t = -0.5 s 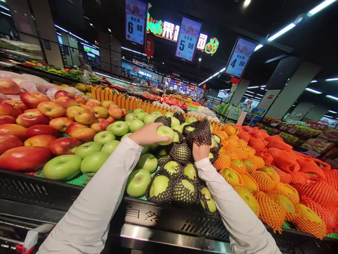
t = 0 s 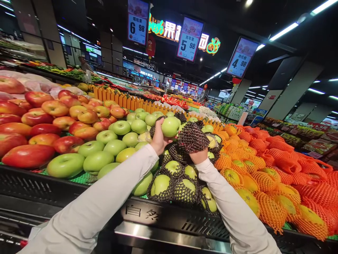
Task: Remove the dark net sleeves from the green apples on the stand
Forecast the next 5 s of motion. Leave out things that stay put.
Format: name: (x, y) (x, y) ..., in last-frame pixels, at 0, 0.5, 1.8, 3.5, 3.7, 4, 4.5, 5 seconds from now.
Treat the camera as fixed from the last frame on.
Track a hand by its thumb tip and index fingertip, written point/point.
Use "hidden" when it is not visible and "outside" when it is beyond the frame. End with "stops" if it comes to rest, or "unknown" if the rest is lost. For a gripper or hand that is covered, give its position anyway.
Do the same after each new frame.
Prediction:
green apple: (171, 127) (184, 130) (173, 129) (174, 132) (182, 135) (187, 136) (193, 135) (191, 136)
dark net sleeve: (192, 138) (191, 142) (180, 131) (179, 133) (183, 135) (187, 135) (193, 134) (191, 135)
left hand: (161, 115)/(176, 123) (185, 130)/(186, 126) (165, 118)/(171, 123) (169, 121)/(175, 124) (177, 127)/(177, 126) (189, 142)/(181, 125) (184, 133)/(180, 124) (191, 145)/(186, 130)
right hand: (185, 144)/(184, 139) (181, 145)/(180, 137) (193, 139)/(197, 130) (180, 145)/(189, 129) (176, 147)/(197, 125) (179, 145)/(199, 125) (185, 139)/(201, 130) (183, 142)/(198, 128)

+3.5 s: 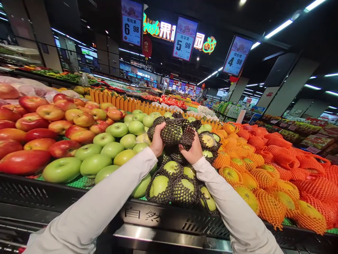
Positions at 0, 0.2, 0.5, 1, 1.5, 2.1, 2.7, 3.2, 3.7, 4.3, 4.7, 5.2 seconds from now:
green apple: (172, 132) (179, 135) (184, 135) (191, 135) (189, 136) (187, 135) (187, 138) (187, 138) (157, 117) (179, 116) (194, 110) (192, 118)
dark net sleeve: (176, 133) (180, 135) (184, 135) (191, 133) (189, 134) (187, 135) (187, 137) (187, 137) (158, 117) (180, 115) (194, 109) (192, 118)
left hand: (165, 122)/(172, 125) (174, 127)/(174, 126) (186, 142)/(178, 125) (181, 133)/(177, 124) (188, 145)/(183, 129) (185, 137)/(183, 129) (188, 147)/(189, 126) (188, 148)/(189, 127) (163, 119)/(150, 110) (182, 119)/(177, 108) (196, 115)/(193, 103) (187, 123)/(185, 111)
right hand: (178, 145)/(186, 129) (174, 147)/(194, 124) (176, 145)/(195, 124) (183, 138)/(199, 130) (181, 142)/(195, 128) (184, 141)/(194, 129) (183, 142)/(194, 131) (180, 144)/(196, 127) (173, 149)/(177, 144) stops

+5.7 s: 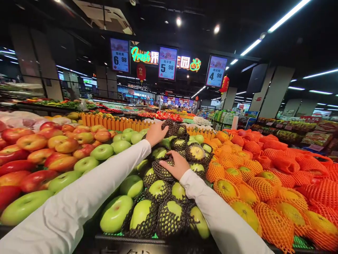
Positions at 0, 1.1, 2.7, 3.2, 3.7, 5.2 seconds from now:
green apple: hidden hidden (141, 132) (151, 138) (156, 140) hidden
dark net sleeve: (170, 128) (165, 153) (188, 143) (182, 148) (174, 156) (182, 155)
left hand: (168, 127)/(165, 129) (161, 148)/(161, 142) (133, 127)/(139, 129) (142, 132)/(152, 132) (151, 136)/(160, 137) (163, 148)/(162, 146)
right hand: (161, 161)/(167, 155) (170, 156)/(168, 157) (184, 152)/(180, 152) (179, 154)/(174, 151) (165, 163)/(166, 161) unknown

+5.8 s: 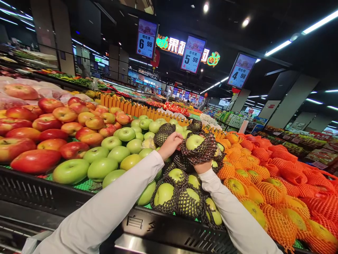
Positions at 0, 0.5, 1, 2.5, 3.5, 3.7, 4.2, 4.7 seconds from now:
green apple: (195, 145) (196, 145) (188, 143) (176, 118) (198, 130) (197, 130) (194, 130) (188, 129)
dark net sleeve: (201, 150) (201, 147) (194, 145) (179, 118) (199, 132) (197, 132) (194, 131) (189, 129)
dark net sleeve: hidden hidden hidden hidden hidden (203, 127) (194, 138) (189, 142)
left hand: (183, 142)/(183, 140) (186, 145)/(188, 136) (191, 153)/(187, 132) (182, 119)/(172, 114) (201, 133)/(202, 132) (206, 118)/(206, 118) (187, 136)/(189, 130) (180, 139)/(179, 139)
right hand: (189, 153)/(188, 144) (190, 150)/(189, 140) (189, 153)/(190, 142) (175, 161)/(181, 145) (174, 161)/(181, 151) (174, 161)/(180, 149) (192, 143)/(193, 142) (199, 145)/(198, 146)

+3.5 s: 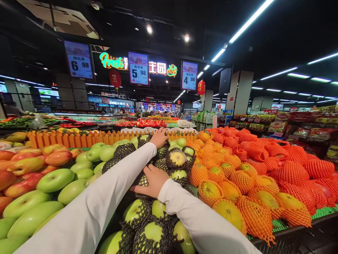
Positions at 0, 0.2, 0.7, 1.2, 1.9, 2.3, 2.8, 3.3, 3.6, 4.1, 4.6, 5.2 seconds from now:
green apple: (161, 141) (159, 141) (152, 141) (143, 142) stops
dark net sleeve: (162, 143) (159, 142) (152, 142) (143, 142) stops
green apple: hidden hidden hidden hidden hidden hidden hidden (95, 148) (118, 148) (140, 158) (140, 173) (141, 168)
dark net sleeve: hidden (166, 136) (150, 153) (144, 160) (147, 155) (158, 153) (160, 150) (147, 162) (133, 176) (137, 183) (144, 181) (141, 176)
left hand: (166, 142)/(168, 141) (164, 126)/(166, 126) (142, 153)/(142, 146) (133, 160)/(130, 161) (137, 168)/(136, 165) (141, 173)/(144, 171) (65, 167)/(59, 167) (80, 143)/(90, 144) (109, 142)/(120, 142) (130, 150)/(150, 152) (139, 154)/(151, 159) (136, 155)/(144, 157)
right hand: (127, 193)/(141, 173) (127, 192)/(140, 171) (146, 161)/(151, 158) (158, 160)/(158, 160) (154, 163)/(153, 163) (158, 166)/(154, 161) (159, 164)/(157, 169) (149, 163)/(145, 166) (138, 179)/(139, 173) (134, 180)/(138, 169) (147, 163)/(153, 160) (159, 153)/(154, 148)

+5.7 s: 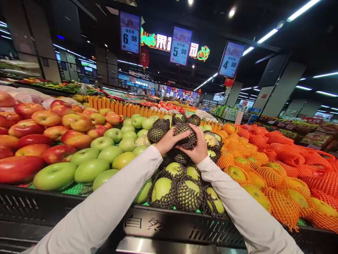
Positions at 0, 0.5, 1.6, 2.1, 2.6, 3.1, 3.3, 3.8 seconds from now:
green apple: (184, 134) (185, 136) (194, 131) (185, 136) (186, 136) (188, 141) (187, 137) (131, 108)
dark net sleeve: (184, 135) (185, 137) (194, 131) (189, 134) (188, 137) (190, 141) (189, 137) (133, 108)
left hand: (189, 132)/(188, 129) (180, 132)/(183, 128) (191, 146)/(186, 133) (188, 148)/(187, 126) (191, 151)/(185, 123) (189, 162)/(190, 130) (191, 154)/(188, 121) (146, 111)/(123, 102)
right hand: (177, 145)/(188, 124) (182, 140)/(188, 127) (199, 131)/(201, 130) (197, 131)/(201, 131) (188, 140)/(192, 128) (186, 145)/(191, 131) (190, 141)/(194, 128) (172, 156)/(176, 143)

